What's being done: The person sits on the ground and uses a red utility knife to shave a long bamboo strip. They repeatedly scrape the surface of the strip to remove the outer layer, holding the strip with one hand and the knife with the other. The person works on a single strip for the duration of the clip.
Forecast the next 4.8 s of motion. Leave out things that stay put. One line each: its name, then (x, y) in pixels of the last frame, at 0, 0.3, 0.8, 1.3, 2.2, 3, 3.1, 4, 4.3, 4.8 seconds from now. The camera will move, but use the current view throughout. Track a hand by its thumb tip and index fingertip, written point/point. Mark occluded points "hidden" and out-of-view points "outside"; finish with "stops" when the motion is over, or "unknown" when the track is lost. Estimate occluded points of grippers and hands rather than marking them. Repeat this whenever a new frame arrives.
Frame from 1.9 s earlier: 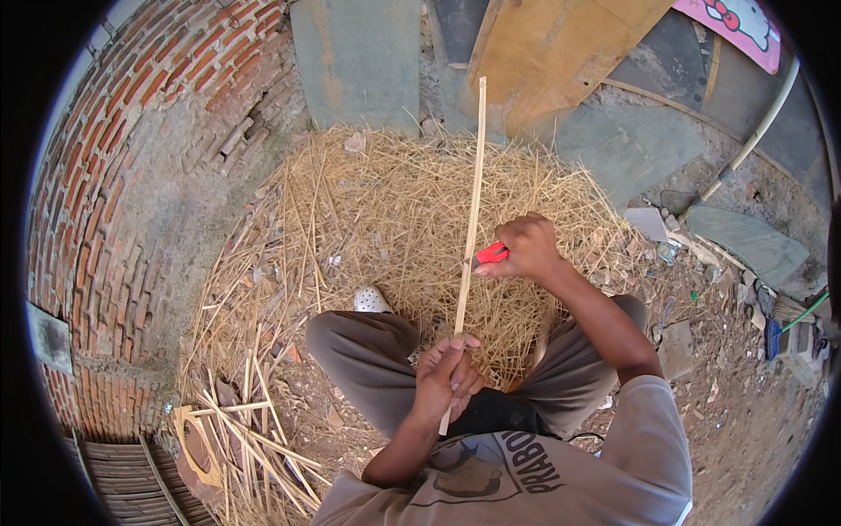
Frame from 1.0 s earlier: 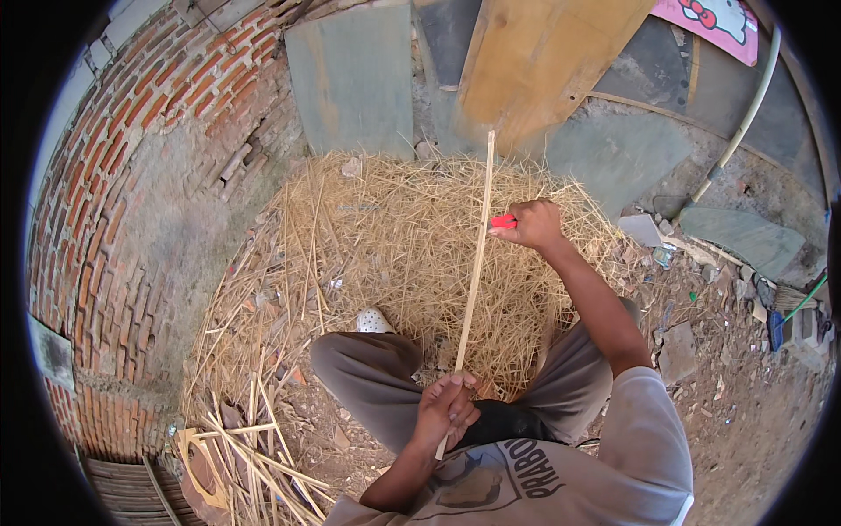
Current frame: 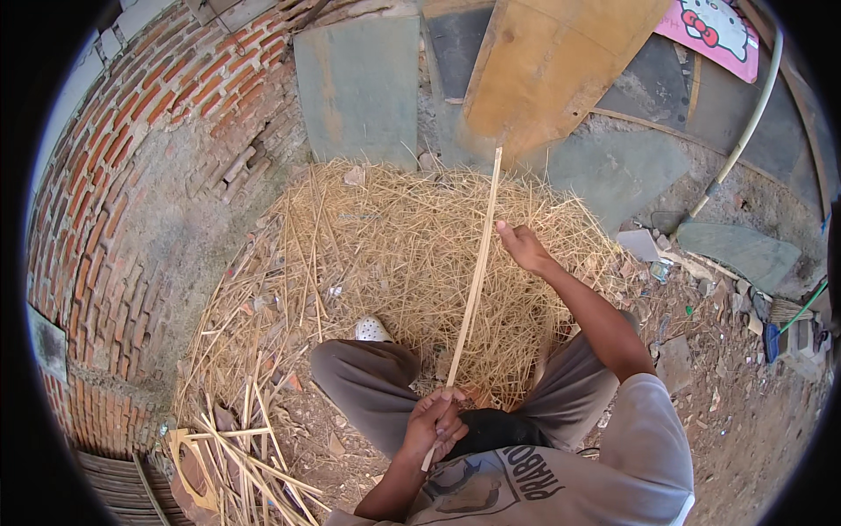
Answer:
long bamboo strip: (470, 309) (486, 318) (489, 320) (487, 328) (502, 357) (448, 272) (456, 269) (468, 288) (486, 316) (420, 326)
red utility knife: (517, 226) (526, 217) (531, 209) (535, 204) (575, 173) (485, 299) (479, 311) (491, 277) (537, 218) (548, 223)
left hand: (445, 390)/(459, 397) (455, 408)/(470, 413) (450, 415)/(467, 422) (441, 424)/(457, 430) (441, 442)/(454, 450) (435, 348)/(455, 353) (440, 342)/(460, 348) (441, 364)/(457, 374) (435, 409)/(449, 424) (405, 422)/(420, 428)
right hand: (494, 225)/(511, 254) (511, 222)/(542, 221) (516, 210)/(543, 219) (522, 204)/(544, 219) (569, 168)/(564, 201) (469, 320)/(496, 297) (464, 333)/(491, 308) (472, 289)/(503, 281) (518, 219)/(543, 227) (525, 216)/(549, 237)

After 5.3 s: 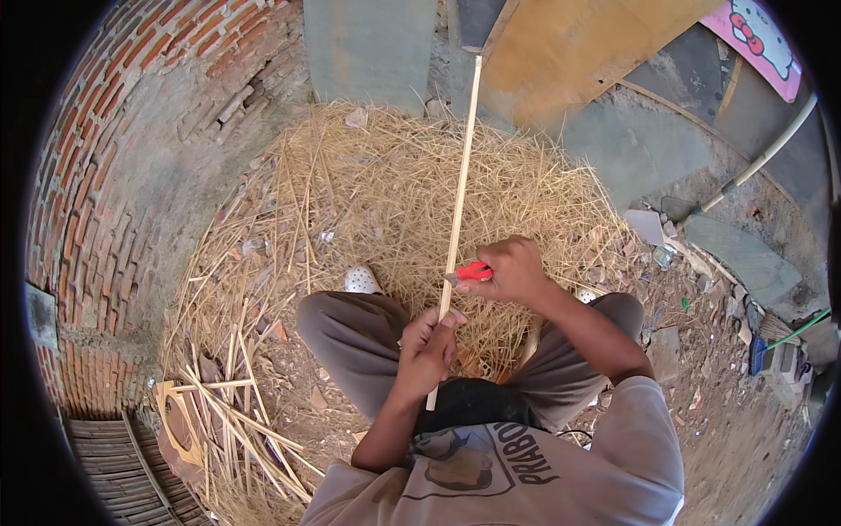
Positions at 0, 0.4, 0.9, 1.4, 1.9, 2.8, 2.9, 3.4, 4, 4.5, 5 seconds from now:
long bamboo strip: (456, 233) (461, 240) (485, 292) (490, 327) (442, 233) (452, 209) (455, 216) (477, 248) (463, 258) (463, 253) (459, 241)
red utility knife: (474, 272) (479, 265) (536, 187) (506, 214) (468, 249) (460, 280) (467, 267) (502, 215) (489, 233) (493, 228) (474, 262)
left hand: (447, 314)/(462, 319) (450, 324)/(464, 332) (451, 396)/(466, 401) (387, 446)/(403, 457) (421, 329)/(443, 323) (436, 328)/(443, 310) (436, 334)/(442, 315) (444, 371)/(455, 352) (438, 375)/(449, 357) (431, 397)/(442, 379) (410, 380)/(432, 376)
right hand: (457, 292)/(489, 269) (458, 288)/(494, 265) (520, 186)/(542, 194) (607, 148)/(610, 174) (448, 248)/(456, 254) (441, 304)/(480, 280) (444, 290)/(485, 272) (473, 234)/(510, 233) (462, 250)/(502, 246) (470, 241)/(506, 234) (442, 272)/(453, 271)

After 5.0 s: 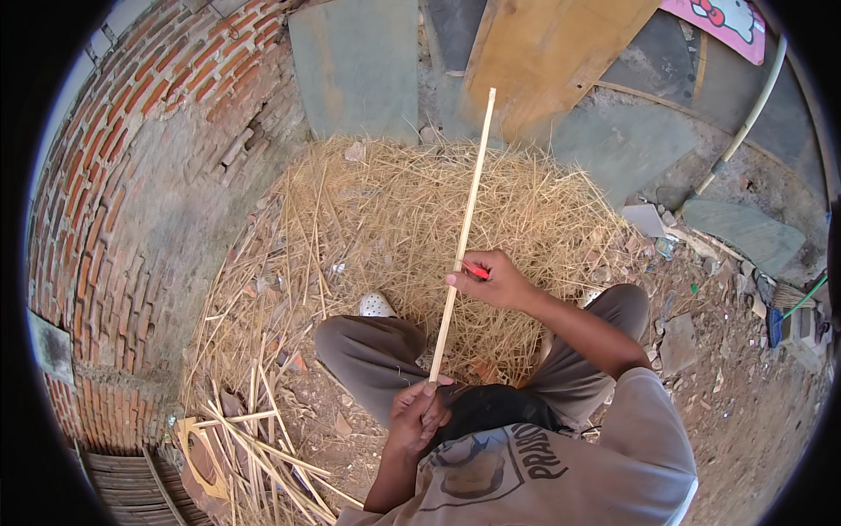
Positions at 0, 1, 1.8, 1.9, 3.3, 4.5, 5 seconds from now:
long bamboo strip: (461, 252) (449, 243) (455, 275) (455, 276) (479, 258) (443, 240) (475, 268)
red utility knife: (477, 271) (468, 286) (479, 252) (479, 250) (516, 214) (459, 308) (496, 228)
left hand: (428, 386)/(448, 381) (452, 324)/(463, 315) (453, 358)/(464, 350) (453, 360)/(464, 352) (459, 372)/(470, 360) (441, 351)/(446, 332) (460, 386)/(467, 369)
right hand: (448, 282)/(459, 281) (454, 305)/(490, 280) (461, 271)/(494, 256) (462, 268)/(495, 254) (486, 220)/(492, 234) (446, 323)/(484, 294) (470, 248)/(506, 250)

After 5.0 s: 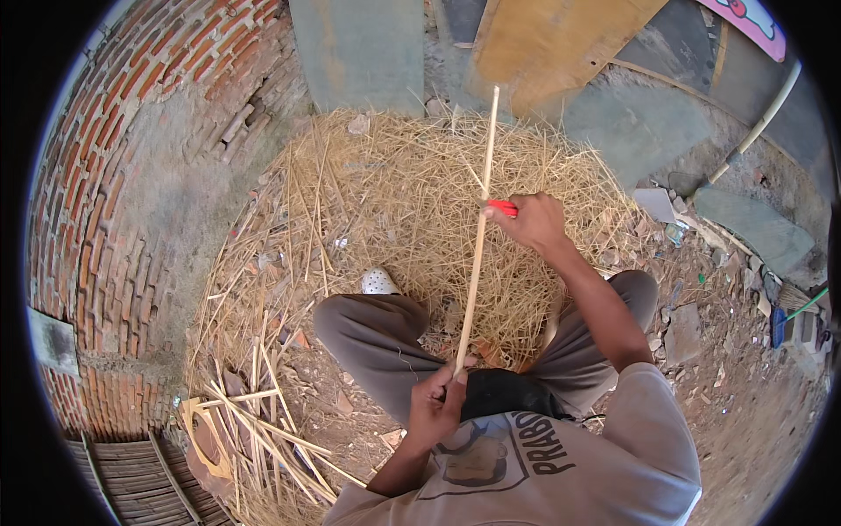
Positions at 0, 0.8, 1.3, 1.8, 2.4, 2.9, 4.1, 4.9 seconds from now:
long bamboo strip: (478, 250) (474, 250) (470, 263) (490, 285) (480, 306) (437, 324) (475, 264) (449, 249)
red utility knife: (502, 208) (498, 224) (498, 222) (532, 176) (547, 162) hidden (599, 155) (521, 201)
left hand: (461, 374)/(469, 357) (456, 386)/(464, 366) (448, 411)/(455, 395) (445, 434)/(453, 418) (424, 452)/(434, 440) (391, 447)/(401, 438) (466, 309)/(479, 298) (457, 292)/(461, 276)
right hand: (474, 229)/(512, 230) (472, 242)/(507, 236) (475, 241)/(511, 231) (505, 185)/(534, 199) (531, 162)/(556, 171) (613, 138)/(629, 161) (623, 136)/(582, 140) (500, 230)/(523, 207)

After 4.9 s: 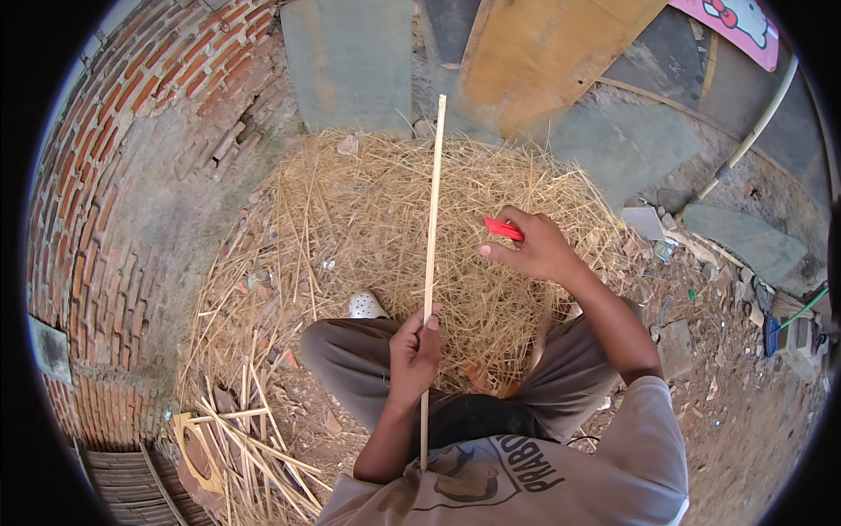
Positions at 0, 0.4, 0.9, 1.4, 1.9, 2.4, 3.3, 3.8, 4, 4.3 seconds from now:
long bamboo strip: (430, 279) (451, 283) (448, 308) (424, 293) (443, 298) (444, 316) (462, 331) (450, 318) (427, 324) (433, 318)
red utility knife: (503, 230) (481, 248) (486, 225) (479, 254) (472, 263) (478, 242) (523, 200) (514, 205) (527, 216) (475, 261)
left hand: (437, 322)/(442, 305) (450, 327)/(460, 313) (448, 363)/(459, 347) (423, 349)/(433, 334) (438, 358)/(447, 343) (442, 376)/(449, 356) (441, 396)/(453, 382) (455, 319)/(466, 310) (433, 321)/(442, 309) (439, 320)/(448, 307)
right hand: (481, 260)/(506, 236) (462, 270)/(501, 253) (477, 220)/(512, 226) (456, 275)/(491, 261) (453, 283)/(493, 265) (460, 258)/(497, 245) (509, 187)/(505, 220) (501, 223)/(514, 240) (517, 236)/(544, 226) (459, 275)/(490, 257)

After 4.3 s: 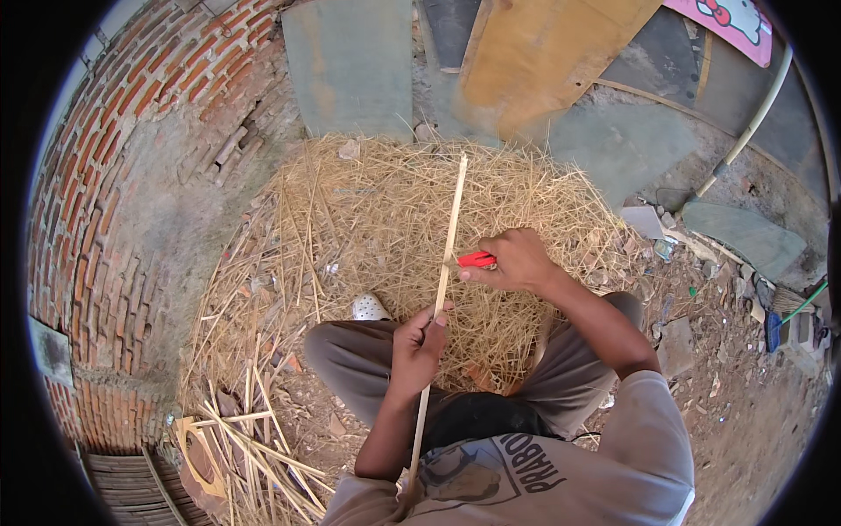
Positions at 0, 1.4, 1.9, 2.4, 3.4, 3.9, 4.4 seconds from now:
long bamboo strip: (438, 316) (425, 335) (445, 333) (452, 344) (469, 310) (414, 269) (474, 243)
red utility knife: (477, 260) (528, 188) (483, 231) (490, 212) (526, 198) (468, 291) (506, 212)
left hand: (444, 317)/(452, 305) (427, 345)/(434, 328) (449, 345)/(455, 329) (456, 354)/(461, 332) (448, 380)/(458, 364) (415, 332)/(426, 320) (444, 360)/(459, 353)
right hand: (462, 273)/(492, 256) (512, 181)/(534, 209) (460, 252)/(495, 246) (472, 225)/(505, 217) (498, 191)/(497, 210) (465, 310)/(481, 291) (479, 212)/(476, 225)

